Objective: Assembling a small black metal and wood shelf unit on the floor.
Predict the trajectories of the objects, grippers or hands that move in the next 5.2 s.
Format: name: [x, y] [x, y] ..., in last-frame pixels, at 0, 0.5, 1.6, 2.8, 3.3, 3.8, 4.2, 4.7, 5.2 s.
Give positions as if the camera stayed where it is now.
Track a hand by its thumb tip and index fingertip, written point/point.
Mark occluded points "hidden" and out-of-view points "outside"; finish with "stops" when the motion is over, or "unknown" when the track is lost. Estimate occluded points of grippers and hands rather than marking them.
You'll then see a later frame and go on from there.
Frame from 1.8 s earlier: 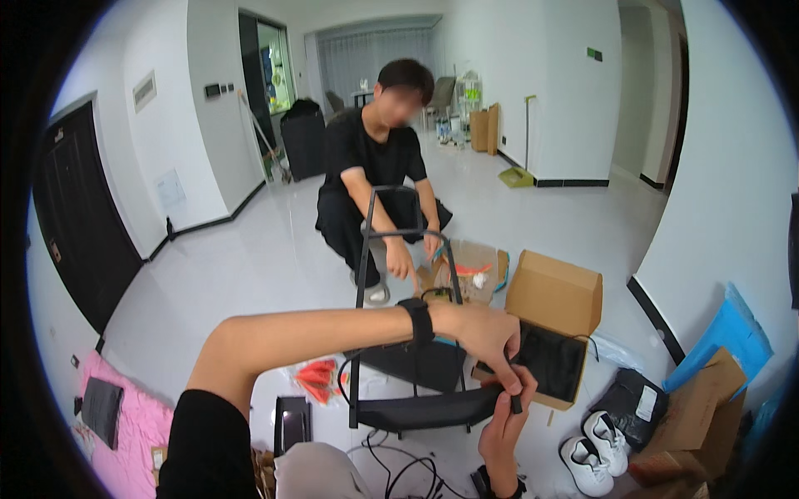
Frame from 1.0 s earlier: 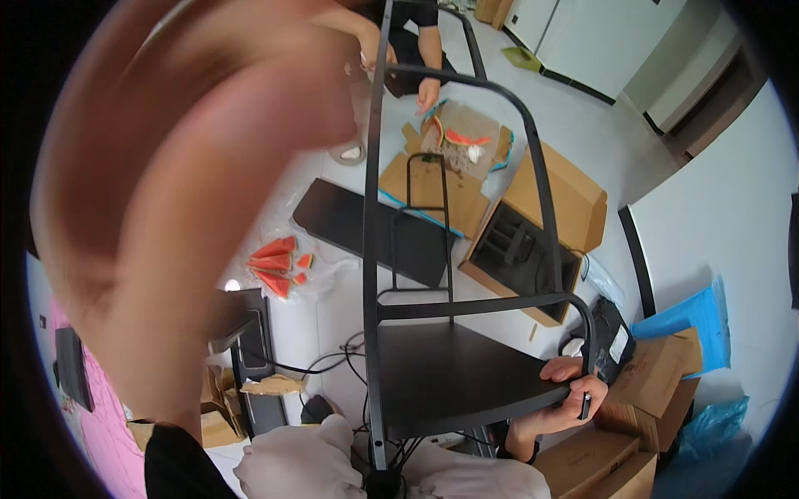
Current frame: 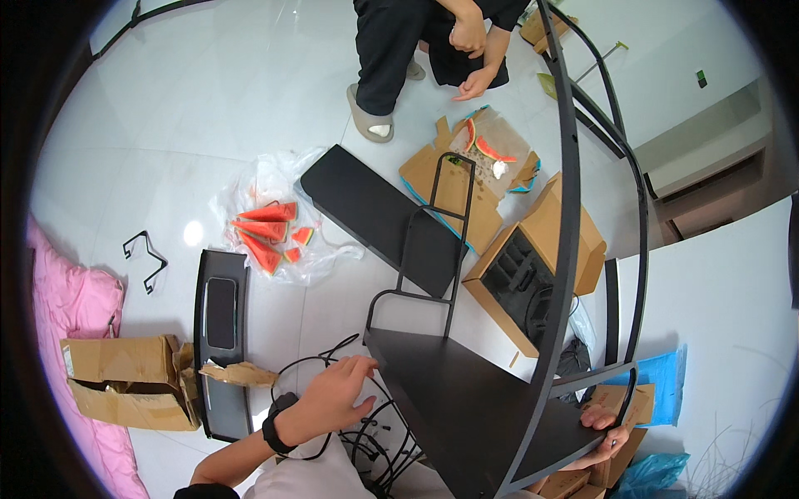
black shelf unit with metal side frames: [474, 399] [476, 407] [482, 389] [478, 423] [472, 402] [495, 401] [496, 397] [500, 408] [536, 427]
left hand: [374, 394]/[376, 368] [381, 401]/[379, 360] [384, 392]/[387, 353] [352, 371]/[365, 343] [336, 379]/[343, 351] [352, 373]/[359, 347] [352, 363]/[356, 340] [330, 344]/[337, 321] [295, 350]/[285, 311]
right hand: [612, 440]/[605, 436] [612, 443]/[614, 439] [601, 433]/[602, 424] [620, 436]/[613, 427] [614, 431]/[601, 425] [610, 420]/[595, 416] [610, 415]/[593, 409] [605, 421]/[592, 413] [621, 419]/[621, 401]

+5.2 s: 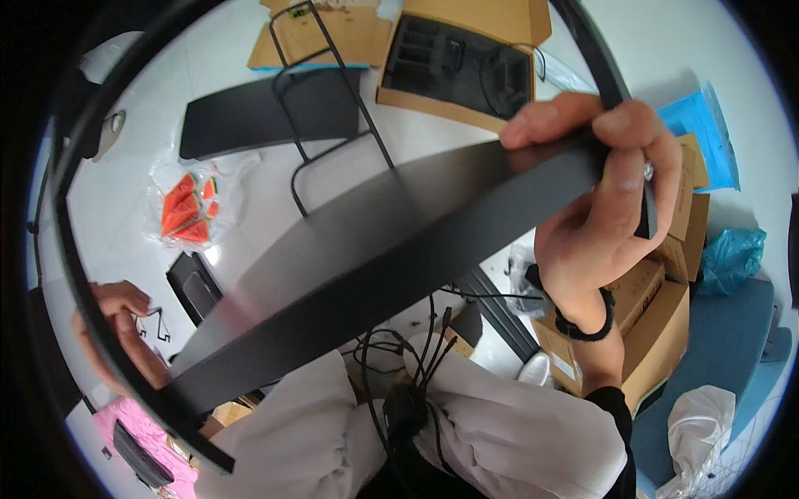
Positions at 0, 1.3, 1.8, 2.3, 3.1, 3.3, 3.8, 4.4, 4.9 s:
black shelf unit with metal side frames: [381, 249] [388, 121] [345, 103] [393, 10] [313, 242] [310, 255] [301, 256] [290, 258] [299, 271]
right hand: [632, 157]/[601, 107] [546, 53]/[525, 15] [466, 93]/[484, 56] [455, 92]/[475, 49] [532, 144]/[510, 116] [550, 144]/[527, 115] [592, 167]/[559, 124] [606, 234]/[582, 200] [652, 234]/[602, 165]

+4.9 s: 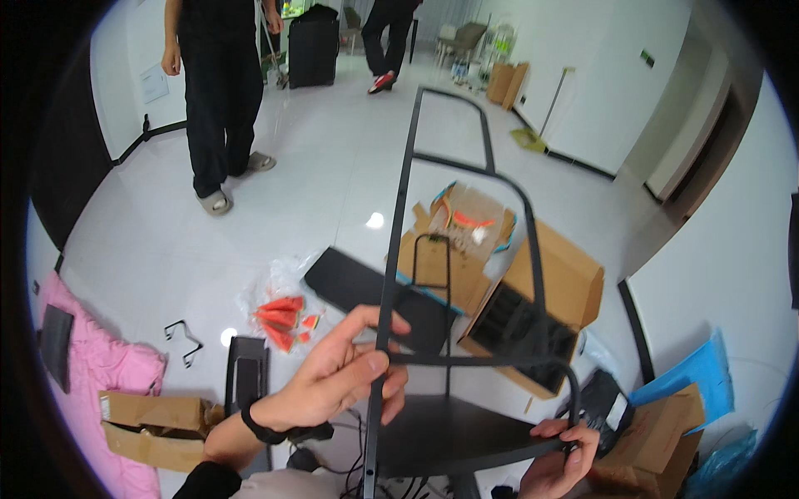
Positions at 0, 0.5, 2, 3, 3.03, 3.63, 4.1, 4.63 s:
black shelf unit with metal side frames: [456, 430] [448, 433] [488, 459] [485, 438] [487, 438] [512, 437] [503, 428] [499, 426]
left hand: [384, 355]/[405, 328] [396, 368]/[417, 341] [374, 319]/[374, 325] [366, 305]/[361, 285] [370, 308]/[367, 286] [546, 326]/[532, 309] [533, 293]/[507, 282] [542, 299]/[513, 285]
right hand: [588, 454]/[574, 426] [577, 410]/[561, 407] [629, 447]/[628, 439] [592, 386]/[590, 384] [590, 384]/[589, 382] [594, 368]/[581, 371] [544, 409]/[533, 403] [544, 395]/[545, 379]

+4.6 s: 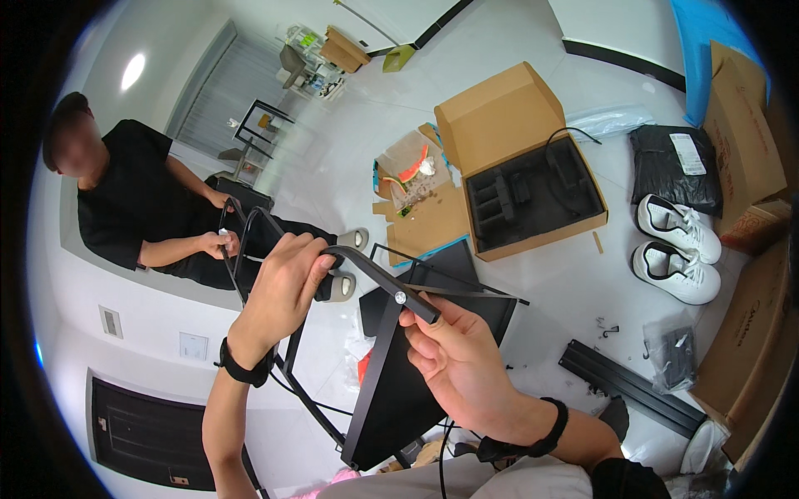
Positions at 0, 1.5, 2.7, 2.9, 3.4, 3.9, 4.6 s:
black shelf unit with metal side frames: [399, 374] [389, 377] [451, 302] [464, 306] [466, 298] stops
left hand: [328, 254]/[312, 269] [371, 299]/[371, 261] [347, 313]/[369, 260] [355, 323]/[358, 249] [369, 342]/[354, 246] [376, 348]/[351, 253] [387, 362]/[372, 258]
right hand: [422, 313]/[403, 301] [406, 305]/[387, 317] [411, 335]/[412, 325] [402, 298]/[414, 272] [369, 298]/[369, 271] [367, 303]/[364, 275] [388, 309]/[369, 320]

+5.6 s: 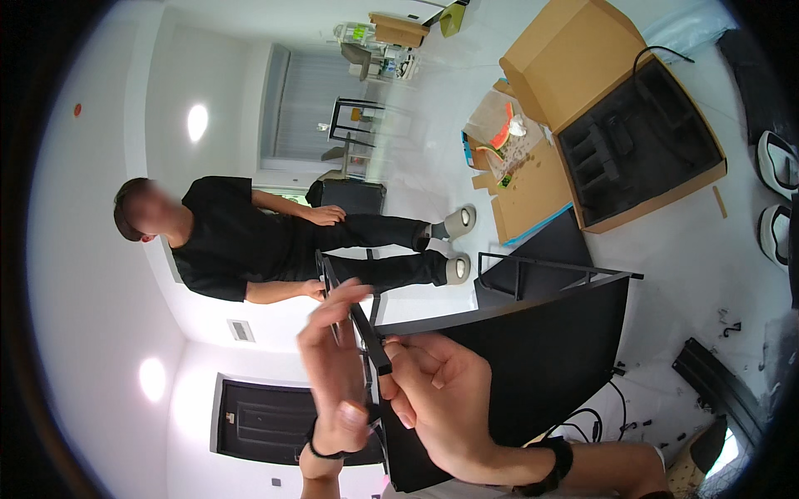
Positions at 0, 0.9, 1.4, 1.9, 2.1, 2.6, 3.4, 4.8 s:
black shelf unit with metal side frames: [506, 362] [414, 407] [429, 410] [445, 397] [416, 422] [421, 432] [443, 434] [472, 414]
left hand: [357, 412]/[339, 302] [331, 371]/[348, 350] [336, 316]/[356, 299] [363, 444]/[362, 390] outside/[425, 457] [413, 491]/[432, 438] [443, 364]/[388, 275] [375, 277]/[441, 285]
right hand: [394, 348]/[381, 348] [354, 301]/[371, 272] [356, 287]/[371, 290] [356, 267]/[363, 278] [345, 302]/[353, 302] [357, 344]/[364, 326] [374, 326]/[383, 330] [475, 318]/[472, 292]

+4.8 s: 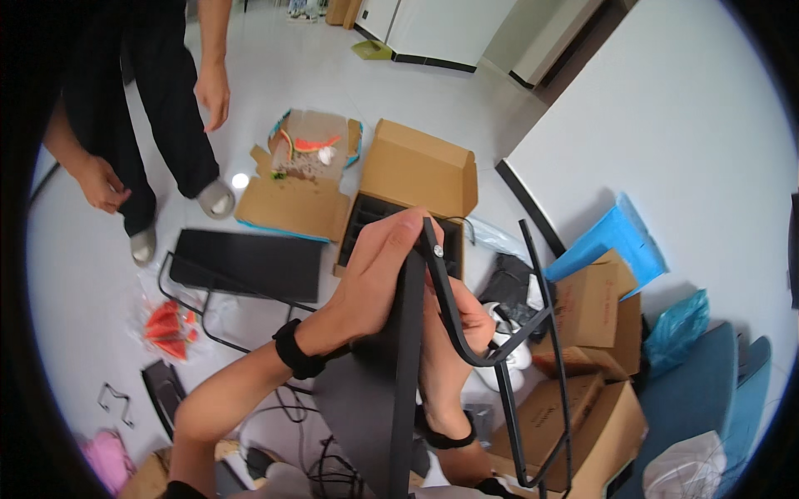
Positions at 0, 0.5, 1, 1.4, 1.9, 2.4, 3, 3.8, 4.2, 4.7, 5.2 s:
black shelf unit with metal side frames: [381, 374] [364, 351] [367, 369] [378, 370] [376, 359] [343, 359] [332, 354] [336, 313] [344, 317] [340, 310] [343, 303]
left hand: [418, 213]/[432, 255] [351, 194]/[383, 220] [362, 226]/[384, 241] [350, 272]/[374, 203] [424, 346]/[362, 233] [427, 284]/[395, 244] [376, 213]/[371, 214] [334, 156]/[346, 198] [335, 166]/[364, 204] [302, 171]/[339, 222] [300, 165]/[337, 183]
right hand: [420, 289]/[426, 271] [368, 280]/[359, 265] [395, 273]/[372, 276] [394, 275]/[389, 300] [393, 254]/[384, 276] [429, 271]/[421, 303] [446, 268]/[436, 289] [433, 192]/[434, 226] [428, 218]/[425, 249] [412, 215]/[422, 252] [381, 251]/[386, 225]

